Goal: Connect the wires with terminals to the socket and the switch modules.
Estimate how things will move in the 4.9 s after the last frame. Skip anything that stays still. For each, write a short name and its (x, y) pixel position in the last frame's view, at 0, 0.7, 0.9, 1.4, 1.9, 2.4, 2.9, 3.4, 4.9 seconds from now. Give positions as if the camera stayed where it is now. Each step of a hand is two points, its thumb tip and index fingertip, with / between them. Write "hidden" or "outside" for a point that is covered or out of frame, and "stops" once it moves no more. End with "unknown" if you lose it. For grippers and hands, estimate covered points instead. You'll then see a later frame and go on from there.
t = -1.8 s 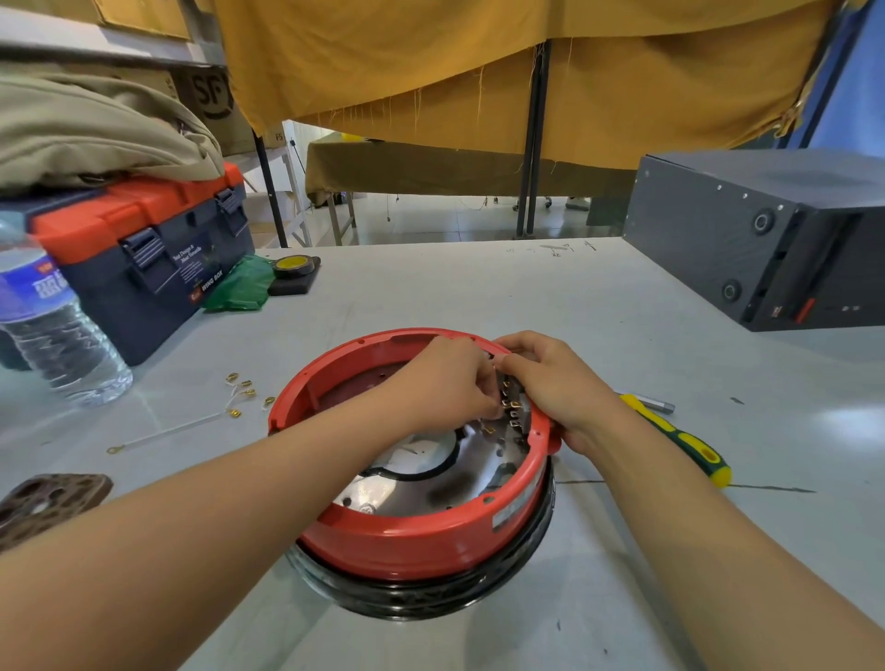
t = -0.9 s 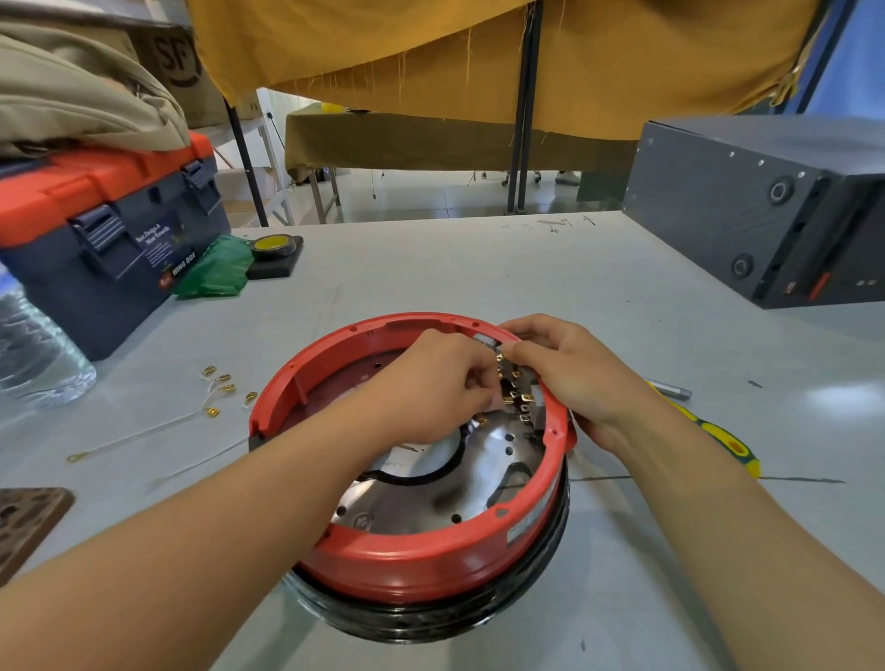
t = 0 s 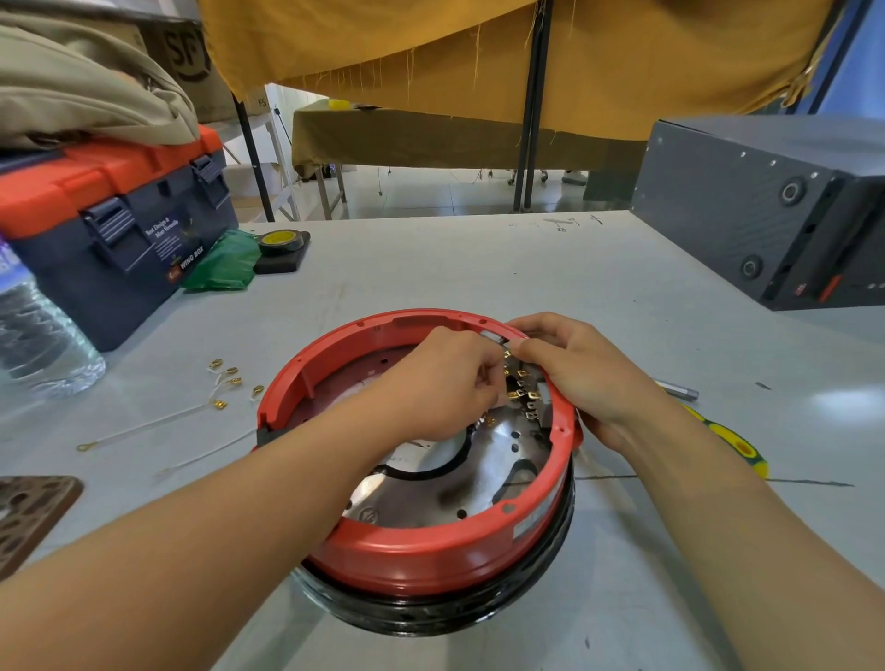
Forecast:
white looped multi-terminal wire: (487, 416) (496, 418) (496, 419) (499, 402) (501, 404) (504, 404) (511, 406) (509, 403) (528, 400)
left hand: (498, 386)/(501, 399) (499, 384)/(499, 398) (500, 383)/(501, 399) (490, 377)/(514, 383) (498, 379)/(517, 385) (502, 380)/(511, 388) (507, 379)/(511, 389) (497, 377)/(514, 380) (526, 400)/(519, 405)
right hand: (511, 344)/(495, 335) (509, 338)/(511, 336) (511, 339)/(523, 338) stops

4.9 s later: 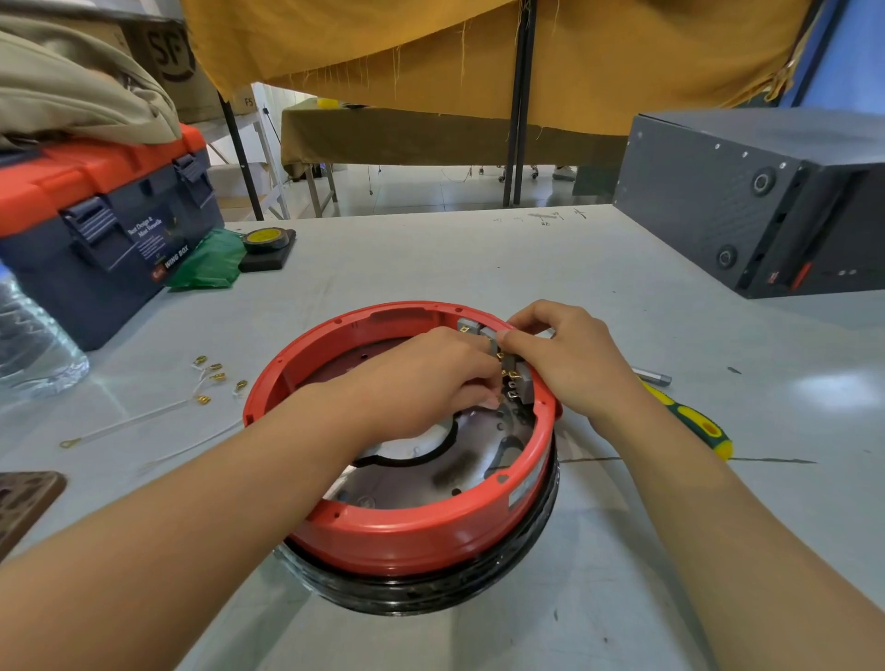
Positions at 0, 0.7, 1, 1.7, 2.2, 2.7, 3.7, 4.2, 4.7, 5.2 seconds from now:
round red and black cooker base: (405, 454) (405, 453) (405, 453) (405, 453) (406, 454) (406, 456) (408, 454) (429, 453) (434, 459) (441, 458)
white looped multi-terminal wire: (503, 387) (506, 392) (506, 392) (508, 392) (502, 396) (506, 395) (494, 395) (464, 389) stops
white wire with brass terminals: (214, 436) (214, 436) (214, 436) (214, 436) (214, 436) (214, 436) hidden hidden (258, 393) (219, 400)
left hand: (501, 387)/(495, 393) (503, 385)/(488, 392) (502, 384)/(488, 395) (508, 386)/(492, 399) (496, 384)/(500, 389) (499, 385)/(493, 394) (480, 369)/(493, 374) (277, 345)/(296, 336) (265, 395)/(265, 395) (212, 385)/(217, 389)
right hand: (499, 327)/(499, 327) (498, 326)/(497, 327) (498, 327)/(499, 327) (497, 327)/(499, 328) (494, 325)/(505, 338) (495, 324)/(497, 328) (496, 325)/(491, 322) (499, 326)/(491, 322) (490, 343)/(473, 327) (491, 343)/(473, 328)

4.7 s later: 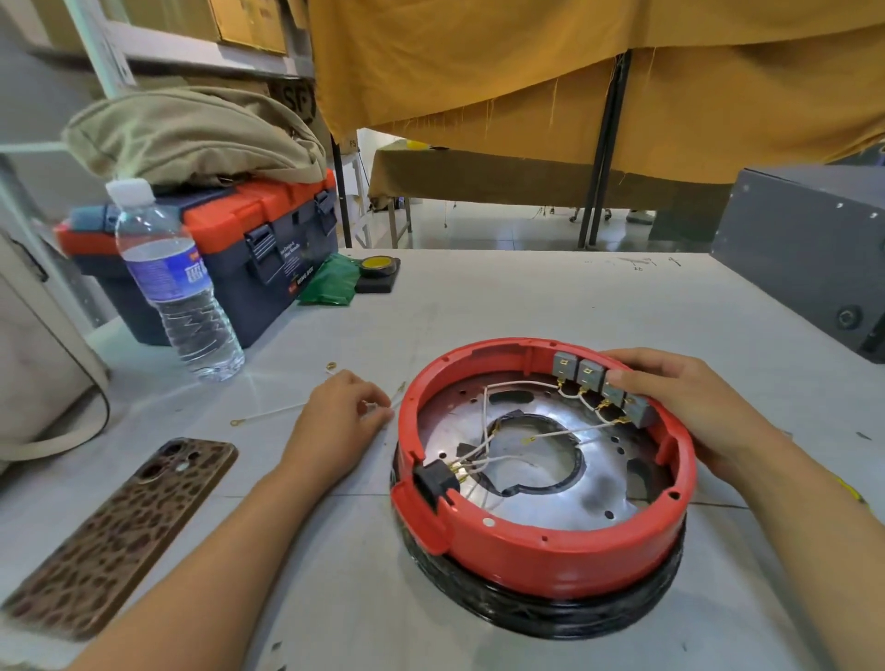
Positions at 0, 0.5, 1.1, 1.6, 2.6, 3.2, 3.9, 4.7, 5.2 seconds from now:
round red and black cooker base: (543, 481) (551, 482) (551, 482) (537, 480) (503, 485) stops
white wire with brass terminals: (391, 400) (359, 401) (351, 393) (359, 390) (548, 388) (572, 399) (582, 401) stops
left hand: (391, 403)/(389, 403) (350, 388)/(353, 392) (380, 377)/(373, 383) (384, 376)/(394, 377) (538, 373)/(545, 376) (557, 391)/(567, 389) (563, 395)/(570, 391) (565, 395)/(570, 392) (572, 394)/(573, 386)
right hand: (607, 378)/(589, 363) (608, 378)/(590, 363) (606, 377)/(588, 364) (605, 379)/(586, 352) (585, 375)/(557, 347) (588, 373)/(569, 359) (589, 372)/(573, 363) stops

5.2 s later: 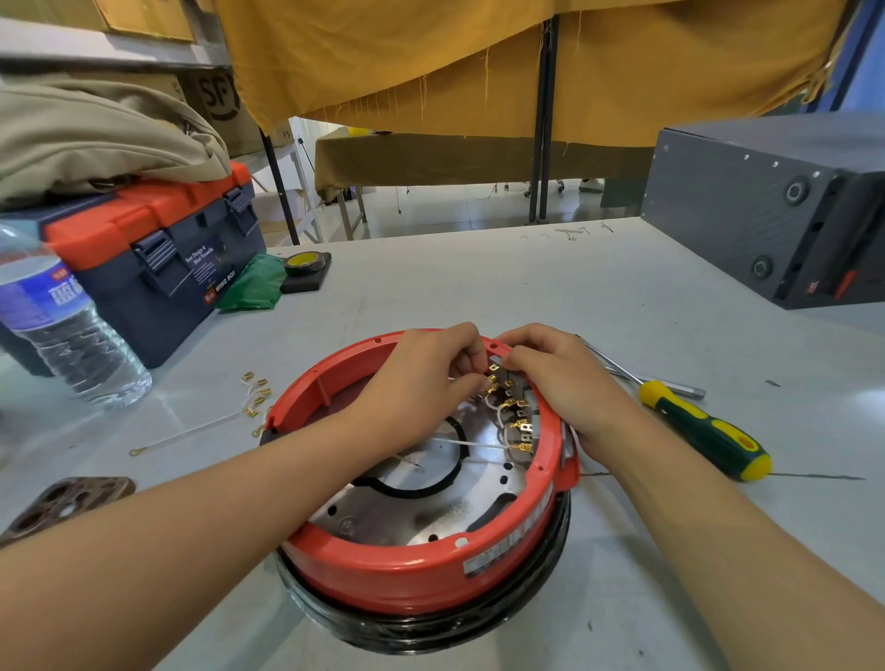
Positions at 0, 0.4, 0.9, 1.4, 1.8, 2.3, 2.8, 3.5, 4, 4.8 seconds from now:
round red and black cooker base: (420, 487) (419, 487) (420, 487) (419, 486) (424, 484) (436, 463) (447, 456) (450, 457) (429, 462) (432, 466)
white wire with brass terminals: (484, 386) (483, 387) (482, 388) (482, 389) (421, 394) (421, 394) (421, 394) (421, 394) (421, 394) hidden
white wire with brass terminals: (263, 422) (263, 422) (263, 422) (263, 422) (263, 422) (263, 422) (269, 413) (251, 385) (353, 346) (465, 357)
left hand: (483, 378)/(481, 371) (487, 377)/(488, 382) (476, 374)/(485, 379) (481, 374)/(487, 379) (455, 366)/(466, 367) (268, 369)/(287, 364) (268, 409)/(280, 400) (249, 383)/(256, 378) (341, 346)/(364, 340) (473, 354)/(481, 338)
right hand: (502, 355)/(486, 348) (500, 354)/(486, 349) (500, 354)/(485, 348) (500, 355)/(484, 345) (500, 354)/(485, 342) (510, 350)/(496, 334) (514, 351)/(494, 339) (517, 348)/(498, 335) (485, 337)/(474, 327) (470, 356)/(469, 343)

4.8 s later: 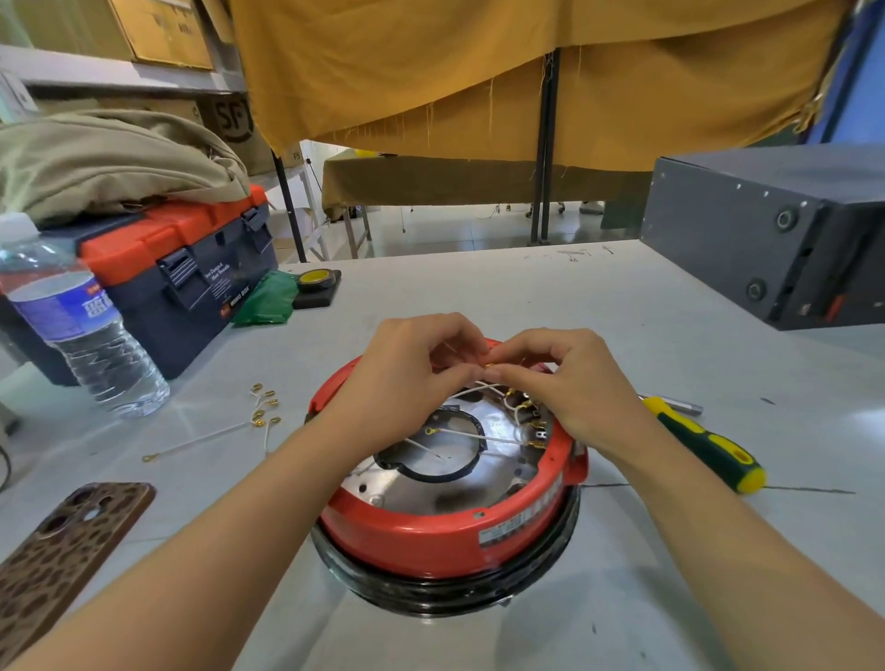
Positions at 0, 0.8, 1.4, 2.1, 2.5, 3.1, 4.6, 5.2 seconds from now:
round red and black cooker base: (444, 473) (432, 471) (425, 470) (425, 469) (425, 469) (426, 468) (428, 465) (440, 462)
white wire with brass terminals: (477, 371) (499, 396) (495, 399) (499, 401) (500, 402) (503, 399) (456, 409) (456, 409)
left hand: (483, 368)/(490, 353) (498, 383)/(502, 386) (496, 388)/(499, 393) (497, 394)/(499, 399) (504, 396)/(504, 399) (507, 392)/(506, 397) (385, 357)/(394, 356) (262, 409)/(280, 400)
right hand: (480, 370)/(479, 358) (516, 362)/(501, 340) (515, 368)/(494, 352) (515, 366)/(492, 352) (515, 365)/(492, 350) (518, 369)/(490, 354) (506, 368)/(498, 355) (510, 373)/(489, 351)

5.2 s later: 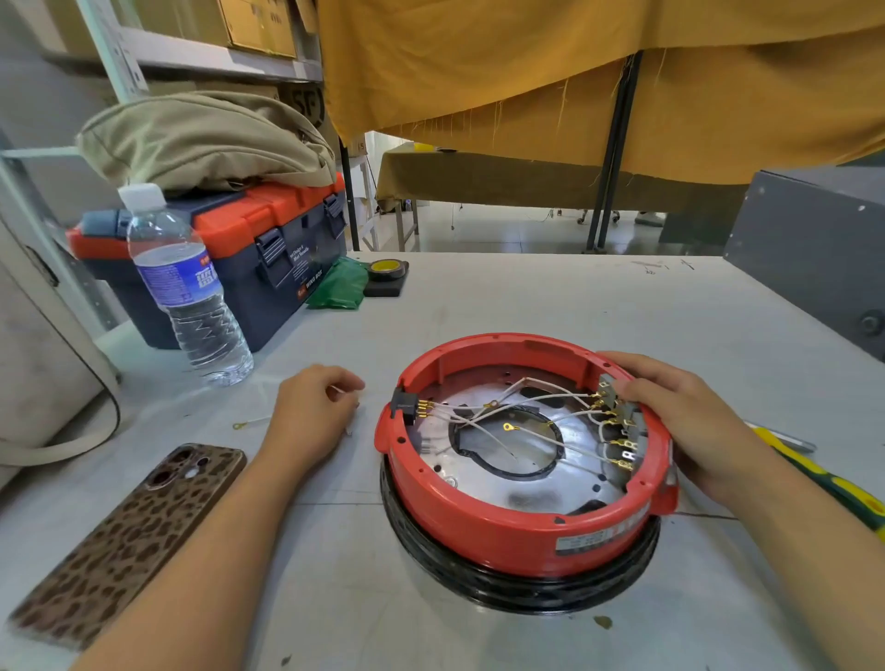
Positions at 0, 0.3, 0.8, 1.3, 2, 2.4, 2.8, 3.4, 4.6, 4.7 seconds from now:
round red and black cooker base: (526, 468) (529, 468) (531, 468) (530, 468) (525, 470) (514, 465) (514, 466) (508, 466) (492, 465) (492, 465)
short white wire with brass terminals: (346, 426) (326, 398) (337, 393) (339, 383) (366, 378) (426, 401) (531, 423) (537, 459) (557, 459) (558, 460)
left hand: (346, 391)/(362, 384) (332, 398)/(343, 390) (335, 393)/(344, 389) (341, 378)/(354, 365) (376, 367)/(382, 342) (436, 366)/(443, 354) (545, 388)/(548, 376) (588, 411)/(588, 413) (586, 417)/(590, 422) (586, 418)/(590, 423)
right hand: (606, 385)/(585, 360) (608, 387)/(586, 363) (608, 385)/(586, 361) (609, 385)/(587, 362) (608, 383)/(586, 360) (602, 379)/(586, 363) (605, 372)/(622, 388) (601, 367)/(601, 370) (596, 371)/(583, 356) (597, 372)/(584, 356)

